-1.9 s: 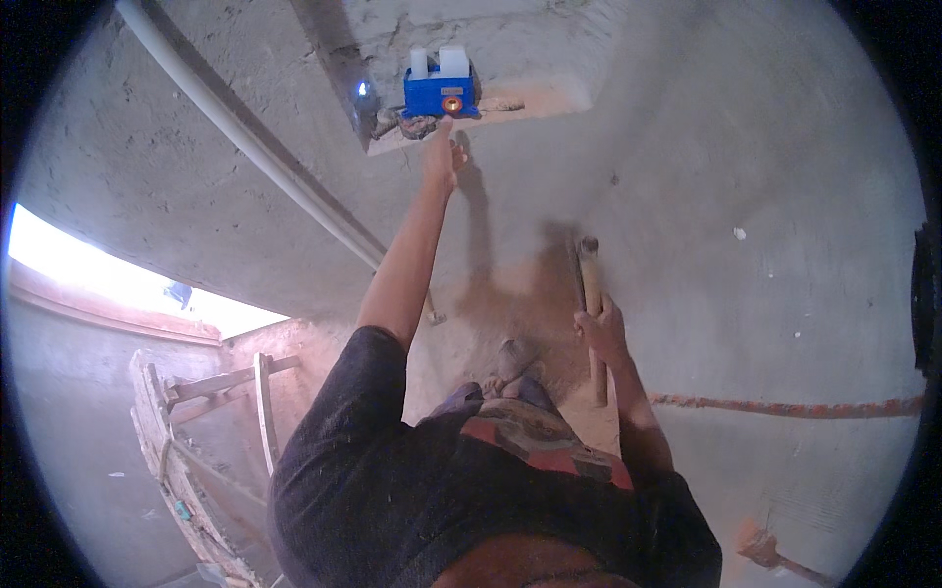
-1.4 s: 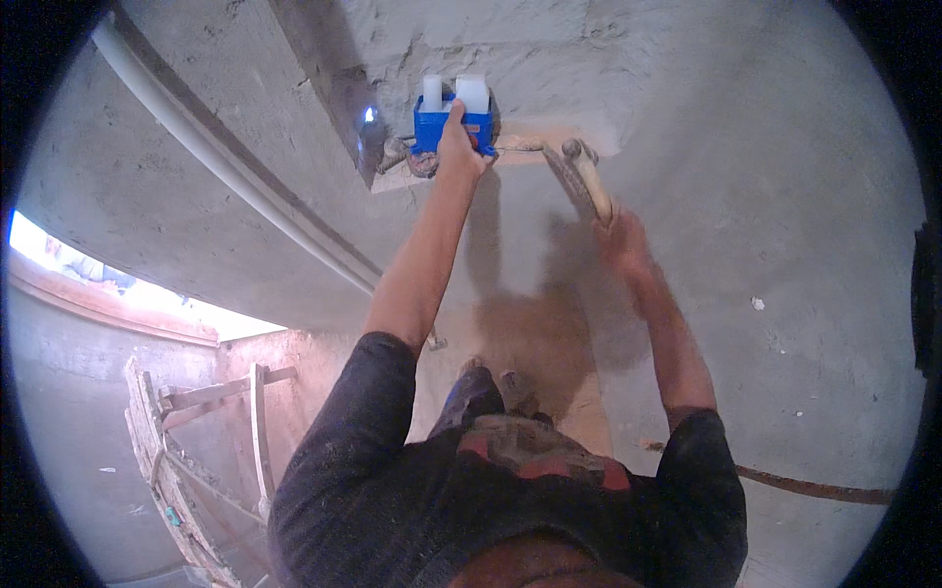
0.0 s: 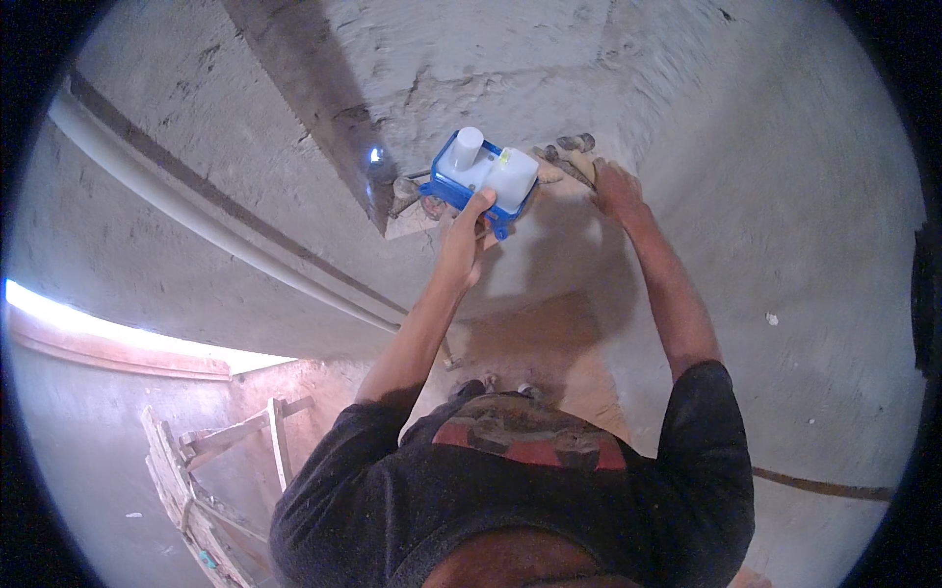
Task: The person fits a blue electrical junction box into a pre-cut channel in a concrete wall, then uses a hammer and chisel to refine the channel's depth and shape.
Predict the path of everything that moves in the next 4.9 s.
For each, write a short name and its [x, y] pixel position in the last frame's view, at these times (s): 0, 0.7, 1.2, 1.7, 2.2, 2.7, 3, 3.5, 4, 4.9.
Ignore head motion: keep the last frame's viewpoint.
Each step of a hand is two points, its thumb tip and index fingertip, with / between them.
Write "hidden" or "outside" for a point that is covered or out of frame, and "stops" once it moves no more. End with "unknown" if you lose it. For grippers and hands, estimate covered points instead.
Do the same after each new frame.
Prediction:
blue box with white caps and brass fittings: [480, 179] [625, 300] [722, 522] outside outside outside outside outside outside outside
wooden-handled hammer with chisel: [586, 166] [635, 212] stops
left hand: [492, 196]/[488, 193] [587, 310]/[583, 282] [677, 515]/[701, 482] outside/[723, 567] outside/[746, 574] outside/[743, 580] outside outside/[752, 584] [714, 575]/[736, 558] [711, 550]/[726, 536]
right hand: [591, 195]/[599, 170] [627, 351]/[646, 320] [678, 533]/[701, 522] outside outside outside outside outside outside [752, 586]/outside

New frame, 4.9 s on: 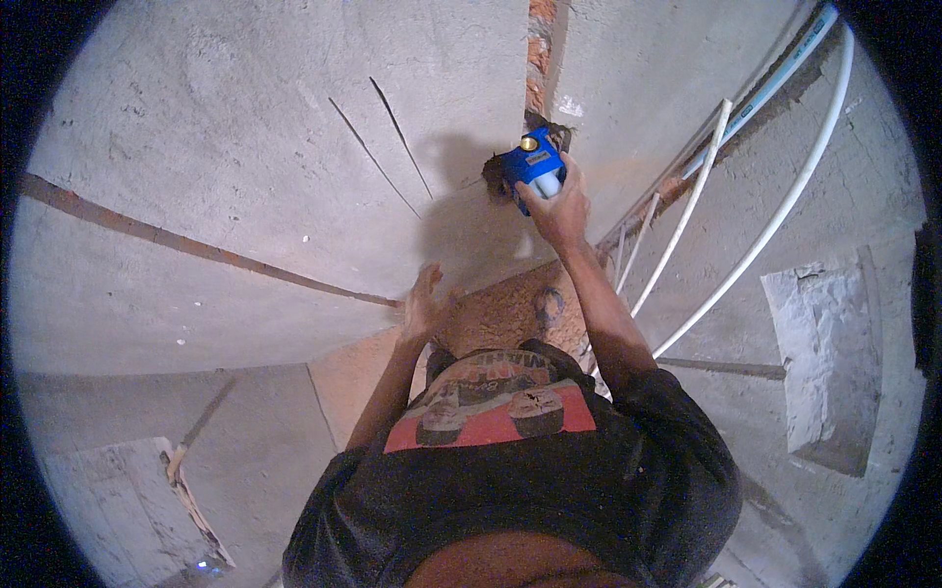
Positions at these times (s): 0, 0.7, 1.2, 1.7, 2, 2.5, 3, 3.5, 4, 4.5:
left hand: [456, 288]/[436, 265] [450, 305]/[438, 288] [485, 295]/[475, 281] [471, 317]/[458, 306] [467, 316]/[454, 304] [512, 281]/[503, 267] [510, 203]/[520, 210] [518, 195]/[515, 182] [513, 191]/[521, 190] [514, 192]/[519, 195]
right hand: [524, 186]/[566, 157] [511, 173]/[553, 144] [509, 170]/[557, 143] [511, 166]/[551, 136] [509, 167]/[553, 137] [509, 170]/[552, 134] [514, 173]/[559, 140] [508, 172]/[552, 139] [521, 189]/[556, 159] [523, 188]/[555, 165]

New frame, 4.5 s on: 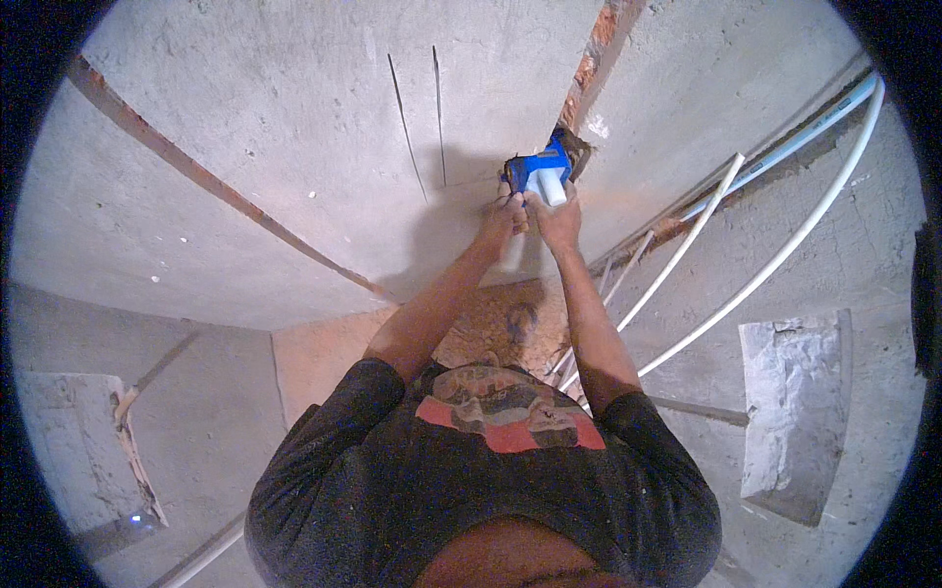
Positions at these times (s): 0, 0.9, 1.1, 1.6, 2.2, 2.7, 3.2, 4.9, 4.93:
left hand: [520, 197]/[524, 201] [410, 354]/[398, 355] [395, 372]/[383, 376] [423, 346]/[418, 348] [411, 362]/[403, 364] [414, 356]/[404, 355] [408, 354]/[398, 352] [482, 249]/[477, 235] [482, 248]/[477, 234]

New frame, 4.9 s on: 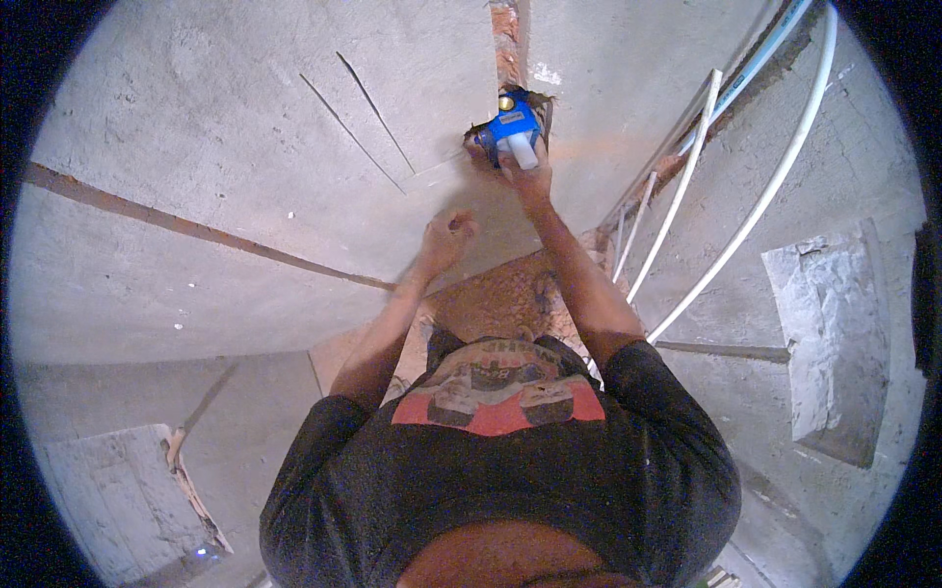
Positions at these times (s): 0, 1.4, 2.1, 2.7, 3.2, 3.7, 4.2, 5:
left hand: [473, 227]/[467, 214] [504, 163]/[477, 135] [502, 149]/[481, 129] [502, 144]/[480, 126] [504, 141]/[485, 126] [499, 139]/[487, 137] stops

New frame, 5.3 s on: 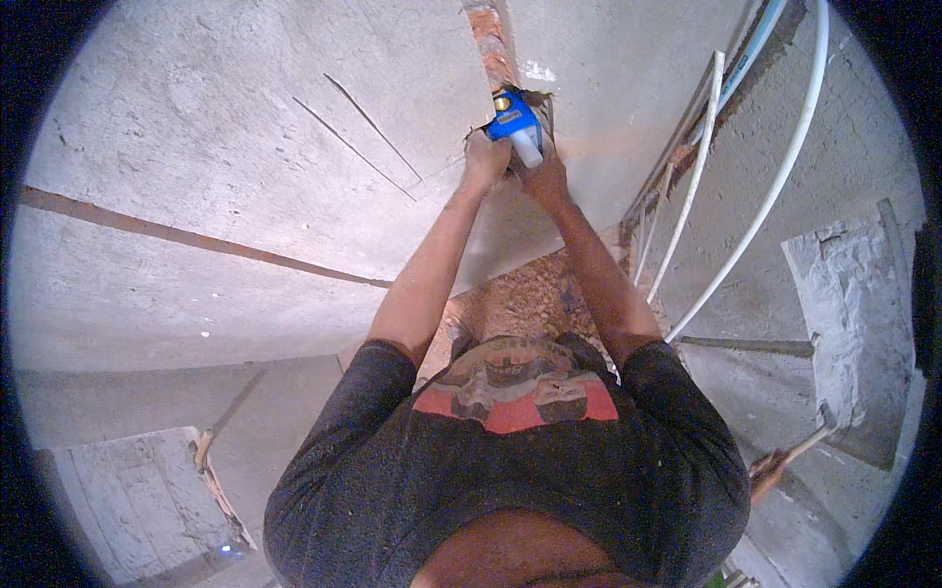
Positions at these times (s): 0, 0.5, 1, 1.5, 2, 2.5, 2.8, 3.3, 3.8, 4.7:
right hand: [512, 159]/[540, 137] [524, 174]/[527, 146] [525, 177]/[526, 148] [522, 178]/[525, 150] [525, 179]/[528, 154] [517, 177]/[523, 155] [520, 178]/[528, 155] [522, 176]/[530, 143] [520, 175]/[529, 145] [522, 171]/[531, 135]

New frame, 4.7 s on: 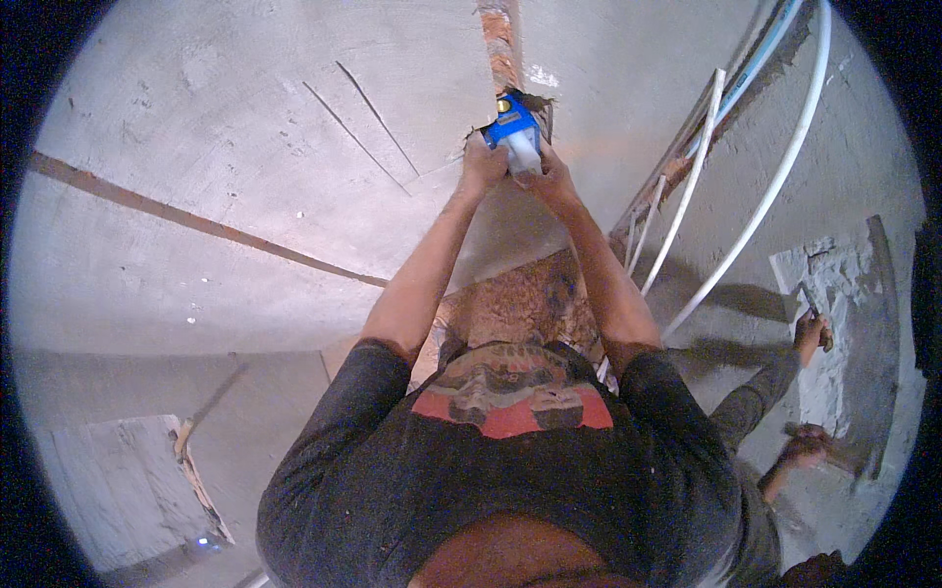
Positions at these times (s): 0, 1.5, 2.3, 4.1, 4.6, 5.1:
left hand: [502, 148]/[500, 136] [479, 219]/[467, 190] [449, 324]/[445, 301] [404, 371]/[400, 355] [421, 366]/[419, 352] [416, 365]/[412, 352]
right hand: [519, 175]/[530, 139] [515, 173]/[540, 144] [511, 174]/[533, 150] [518, 137]/[528, 127] [509, 165]/[534, 141] [510, 164]/[537, 138]

